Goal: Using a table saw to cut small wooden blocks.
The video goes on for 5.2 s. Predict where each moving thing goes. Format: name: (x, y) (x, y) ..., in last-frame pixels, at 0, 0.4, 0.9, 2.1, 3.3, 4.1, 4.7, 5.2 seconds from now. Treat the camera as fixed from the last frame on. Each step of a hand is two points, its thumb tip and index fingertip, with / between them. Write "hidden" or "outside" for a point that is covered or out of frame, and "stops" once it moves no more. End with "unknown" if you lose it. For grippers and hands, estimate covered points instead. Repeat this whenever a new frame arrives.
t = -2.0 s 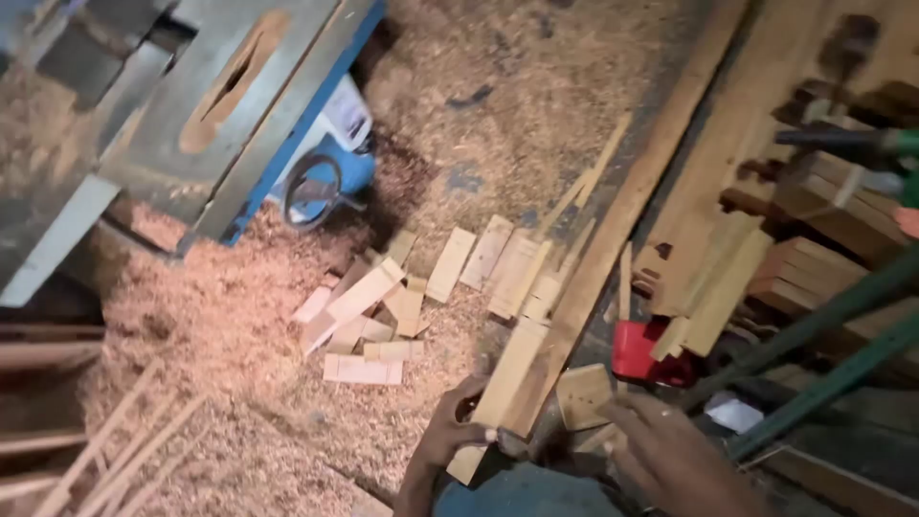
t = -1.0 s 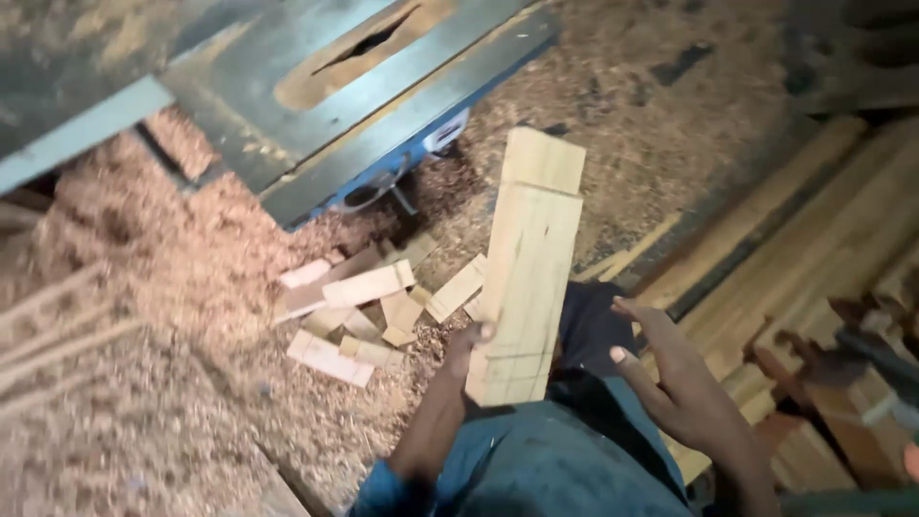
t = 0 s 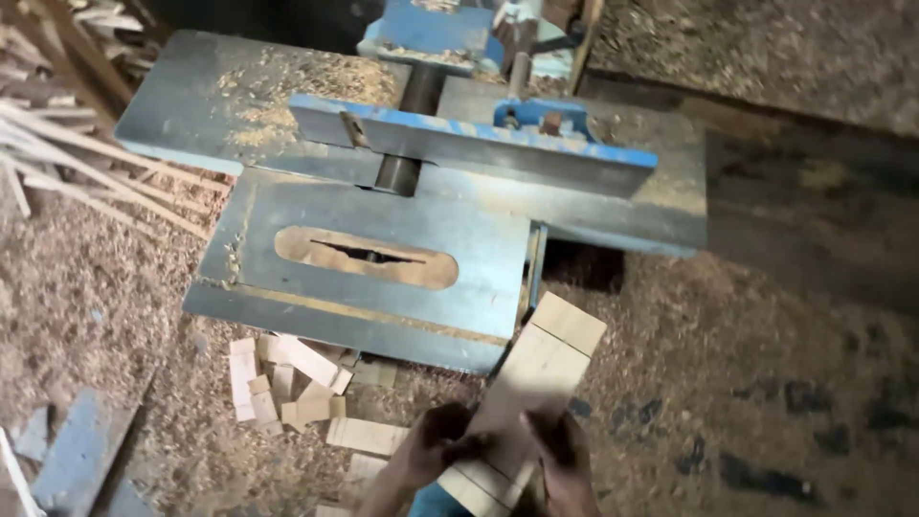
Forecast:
rectangular wooden block with scored lines: (523, 402) (697, 375) (749, 303) (869, 284) (499, 268) (413, 226) (397, 221) (382, 222)
left hand: (484, 446)/(489, 426) (526, 296)/(478, 255) (548, 222)/(508, 187) (714, 353)/(688, 348) (505, 329)/(452, 314) (428, 275)/(373, 266) (398, 268)/(355, 260) (392, 264)/(347, 265)
right hand: (528, 422)/(531, 411) (698, 401)/(705, 391) (734, 309)/(734, 301) (838, 332)/(856, 302) (490, 303)/(473, 292) (394, 274)/(375, 250) (383, 268)/(366, 245) (375, 267)/(351, 246)

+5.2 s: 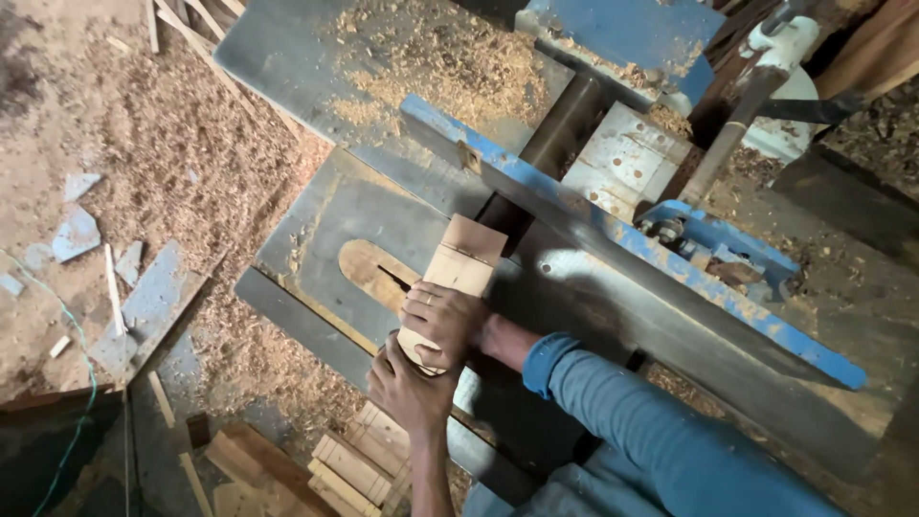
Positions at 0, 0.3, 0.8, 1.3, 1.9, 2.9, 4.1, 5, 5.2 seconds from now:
rectangular wooden block with scored lines: (451, 293) (429, 281) (473, 379) (481, 331) (447, 304) (393, 242) (465, 313) (446, 292) (442, 288)
left hand: (443, 350)/(392, 335) (444, 339)/(374, 332) (470, 443)/(411, 418) (466, 385)/(429, 351) (437, 357)/(417, 331) (390, 315)/(354, 294) (460, 361)/(435, 336) (440, 345)/(415, 317) (440, 340)/(409, 311)
right hand: (422, 349)/(405, 313) (406, 339)/(391, 307) (439, 443)/(422, 406) (453, 371)/(438, 334) (419, 330)/(413, 302) (359, 297)/(346, 278) (438, 339)/(432, 318) (418, 317)/(413, 294) (412, 313)/(406, 291)

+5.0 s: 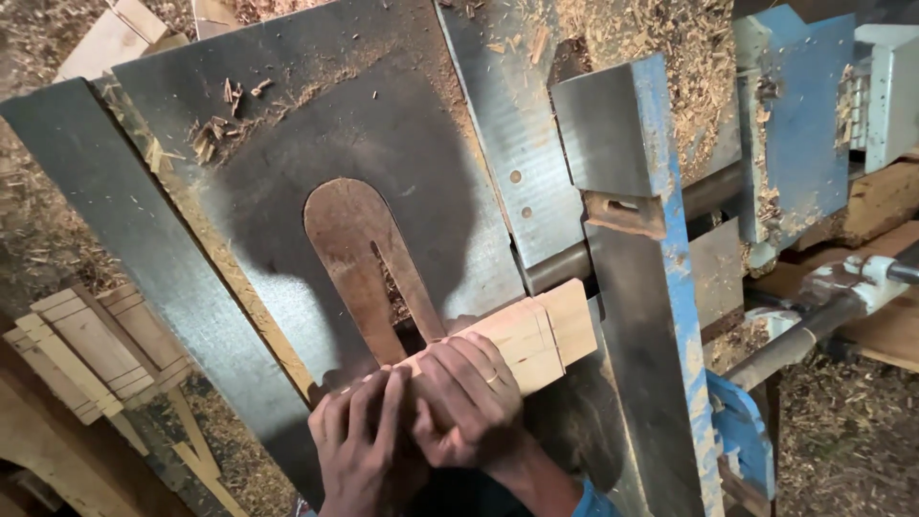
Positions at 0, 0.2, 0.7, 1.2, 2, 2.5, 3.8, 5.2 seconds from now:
rectangular wooden block with scored lines: (471, 366) (472, 363) (459, 336) (431, 217) outside outside (507, 423) (436, 461)
left hand: (411, 417)/(400, 367) (416, 413)/(397, 359) (390, 400)/(373, 337) (349, 301)/(292, 209) outside outside (431, 481)/(409, 445) (382, 510)/(307, 508)
right hand: (420, 395)/(427, 351) (419, 392)/(426, 350) (407, 374)/(415, 330) (312, 252)/(312, 206) (401, 509)/(402, 486) outside (413, 494)/(434, 432) outside/(374, 497)

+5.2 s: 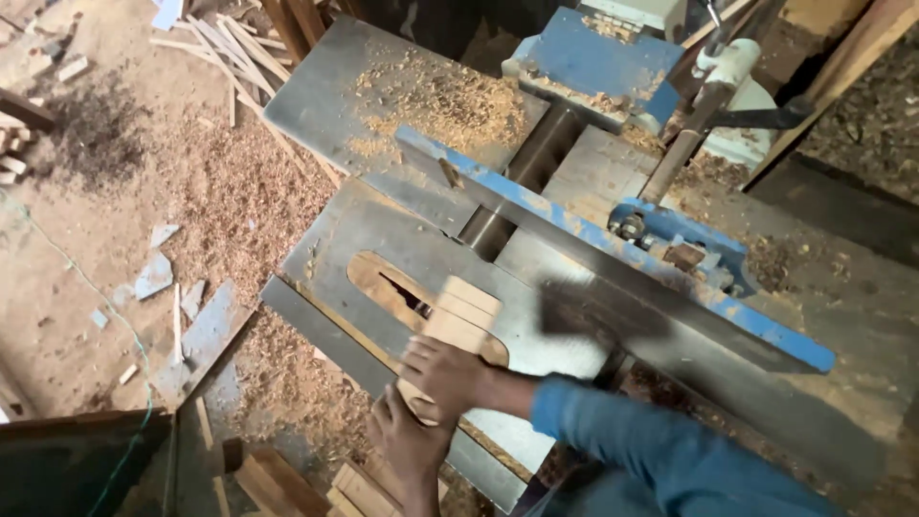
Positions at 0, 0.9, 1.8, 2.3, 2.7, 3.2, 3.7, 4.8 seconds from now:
rectangular wooden block with scored lines: (447, 349) (454, 282) (371, 284) (465, 333) (438, 308) (430, 288) (417, 279) hidden
left hand: (437, 398)/(378, 387) (436, 334)/(398, 307) (387, 332)/(330, 339) (456, 384)/(430, 355) (436, 346)/(422, 328) (424, 327)/(415, 311) (420, 317)/(397, 299) (456, 334)/(434, 320)
right hand: (414, 406)/(405, 367) (416, 330)/(413, 300) (353, 340)/(343, 315) (441, 368)/(427, 339) (419, 328)/(413, 303) (408, 306)/(406, 283) (400, 298)/(393, 278) (483, 369)/(462, 369)

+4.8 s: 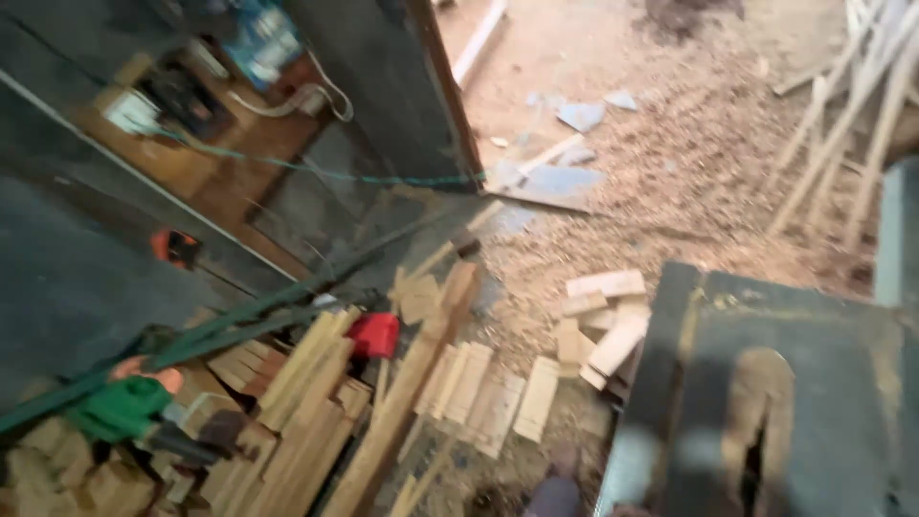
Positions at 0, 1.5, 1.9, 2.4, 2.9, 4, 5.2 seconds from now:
rectangular wooden block with scored lines: hidden (784, 496) (794, 479) (803, 454) (673, 368) outside outside
left hand: outside/(750, 502) (730, 501)/(742, 468) (738, 483)/(749, 451) (717, 450)/(740, 419) (622, 358)/(626, 360) outside outside/(754, 502)
right hand: outside/(654, 498) (769, 482)/(783, 467) (773, 466)/(790, 450) (783, 429)/(800, 405) (679, 468)/(685, 451) outside outside/(768, 516)

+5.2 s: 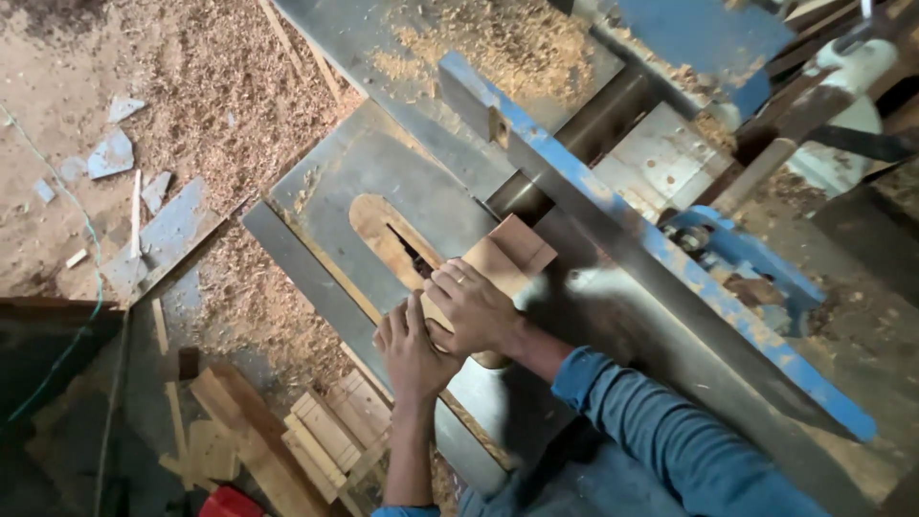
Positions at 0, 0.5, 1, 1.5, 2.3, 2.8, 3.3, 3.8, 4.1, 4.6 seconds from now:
rectangular wooden block with scored lines: (478, 283) (471, 266) (443, 249) (390, 249) (411, 412) (425, 469) (422, 485) (421, 464) (426, 458) (415, 462)
left hand: (438, 330)/(415, 290) (441, 318)/(406, 278) (442, 302)/(383, 275) (407, 300)/(335, 289) (423, 465)/(391, 447) (389, 503)/(428, 472) (378, 510)/(439, 479) (387, 506)/(429, 478) (405, 504)/(437, 490) (379, 498)/(414, 477)
right hand: (428, 328)/(428, 285) (420, 309)/(418, 269) (407, 295)/(399, 268) (364, 302)/(350, 281) (521, 481)/(512, 473) (565, 503)/(553, 496) (551, 495)/(541, 486) (521, 507)/(513, 502) (522, 496)/(517, 491) (522, 511)/(509, 497)

